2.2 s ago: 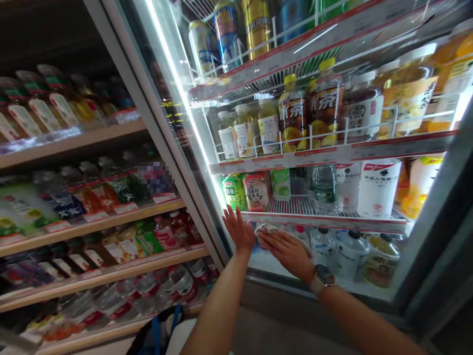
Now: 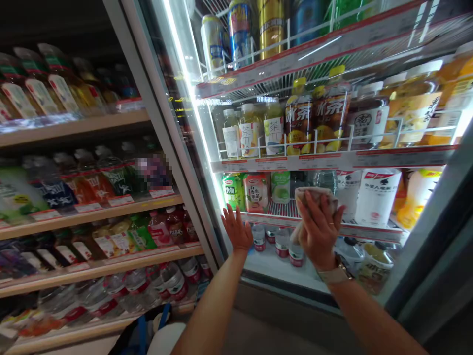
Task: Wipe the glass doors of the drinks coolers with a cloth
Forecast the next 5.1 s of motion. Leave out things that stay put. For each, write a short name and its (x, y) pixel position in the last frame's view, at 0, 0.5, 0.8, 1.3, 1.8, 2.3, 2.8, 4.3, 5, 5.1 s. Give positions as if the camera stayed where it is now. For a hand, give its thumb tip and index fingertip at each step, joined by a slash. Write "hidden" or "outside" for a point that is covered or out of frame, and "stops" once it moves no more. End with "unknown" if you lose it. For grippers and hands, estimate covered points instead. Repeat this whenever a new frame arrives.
white cleaning cloth: (311, 206) (286, 222) (286, 224) (295, 210) (275, 241) (287, 223) (321, 207) (283, 243) (290, 230) (279, 242)
right hand: (303, 222)/(294, 204) (286, 232)/(269, 221) (282, 234)/(266, 223) (293, 223)/(281, 209) (274, 247)/(259, 240) (289, 233)/(273, 223) (322, 220)/(307, 204) (279, 251)/(263, 245) (283, 241)/(266, 229) (275, 251)/(257, 242)

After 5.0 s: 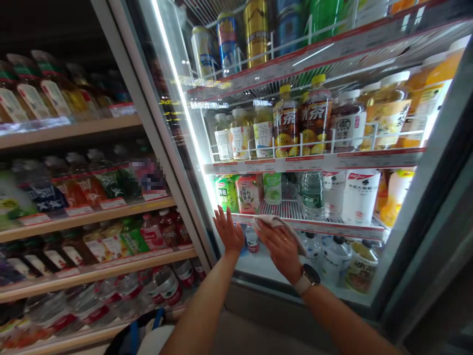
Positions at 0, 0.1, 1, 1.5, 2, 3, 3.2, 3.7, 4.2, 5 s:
white cleaning cloth: (278, 230) (269, 243) (282, 222) (301, 219) (295, 234) (295, 239) (310, 229) (301, 230) (370, 204) (294, 234)
left hand: (238, 223)/(227, 209) (238, 223)/(227, 209) (237, 223)/(227, 209) (239, 222)/(227, 209) (273, 219)/(265, 203) (270, 221)/(265, 204) stops
right hand: (272, 241)/(255, 229) (265, 251)/(247, 243) (284, 230)/(269, 218) (302, 226)/(287, 214) (292, 238)/(277, 230) (289, 246)/(273, 240) (310, 234)/(295, 225) (298, 238)/(283, 229) (361, 218)/(350, 199) (290, 242)/(275, 235)

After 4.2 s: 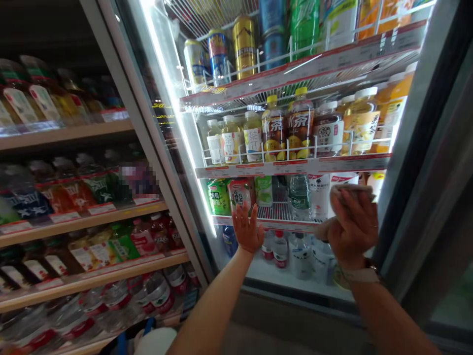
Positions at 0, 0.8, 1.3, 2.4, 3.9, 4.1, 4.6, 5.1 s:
white cleaning cloth: (346, 204) (282, 234) (342, 204) (323, 207) (278, 247) (285, 242) (317, 215) (296, 223)
right hand: (340, 217)/(329, 200) (278, 242)/(264, 236) (339, 216)/(328, 197) (321, 219)/(311, 202) (275, 254)/(262, 250) (283, 247)/(271, 241) (316, 226)/(302, 211) (297, 231)/(284, 222)

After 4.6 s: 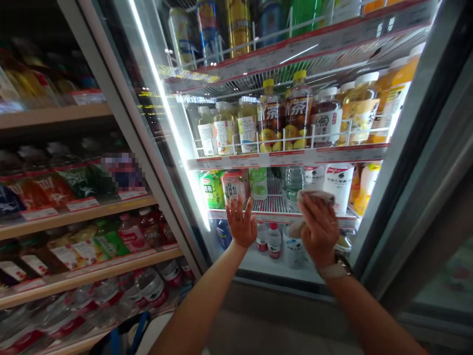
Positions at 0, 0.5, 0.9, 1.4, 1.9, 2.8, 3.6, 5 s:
white cleaning cloth: (312, 208) (291, 217) (295, 213) (277, 234) (293, 214) (313, 204) (336, 192) (269, 236)
right hand: (311, 219)/(297, 204) (292, 225)/(278, 216) (294, 221)/(280, 209) (273, 241)/(262, 237) (292, 224)/(279, 213) (310, 215)/(298, 201) (329, 204)/(322, 184) (268, 247)/(255, 243)

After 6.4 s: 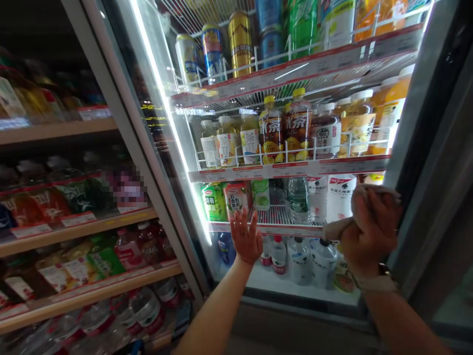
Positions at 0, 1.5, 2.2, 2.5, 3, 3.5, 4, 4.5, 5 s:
white cleaning cloth: (368, 208) (278, 250) (298, 227) (281, 248) (333, 209) (284, 247) (329, 221) (296, 243) (328, 221)
right hand: (358, 218)/(350, 198) (277, 261)/(263, 255) (298, 238)/(285, 227) (281, 258)/(266, 252) (332, 221)/(326, 202) (285, 254)/(268, 247) (328, 230)/(320, 215) (298, 253)/(284, 247) (325, 233)/(315, 218)

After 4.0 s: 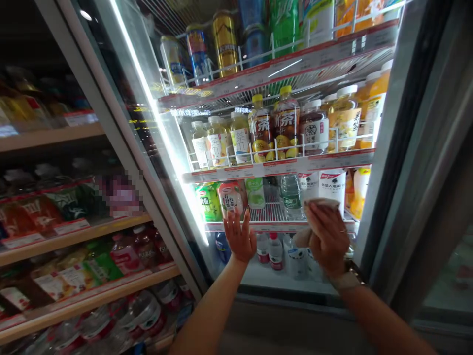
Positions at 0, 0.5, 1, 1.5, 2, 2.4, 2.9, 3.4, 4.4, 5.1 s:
white cleaning cloth: (318, 217) (288, 240) (317, 217) (282, 240) (281, 213) (273, 249) (285, 217) (280, 235) (287, 221) (272, 249)
right hand: (318, 226)/(309, 211) (290, 249)/(277, 244) (315, 228)/(304, 214) (282, 246)/(270, 241) (279, 222)/(265, 210) (273, 257)/(260, 252) (286, 226)/(272, 213) (284, 244)/(268, 236) (290, 230)/(276, 221) (274, 256)/(260, 251)

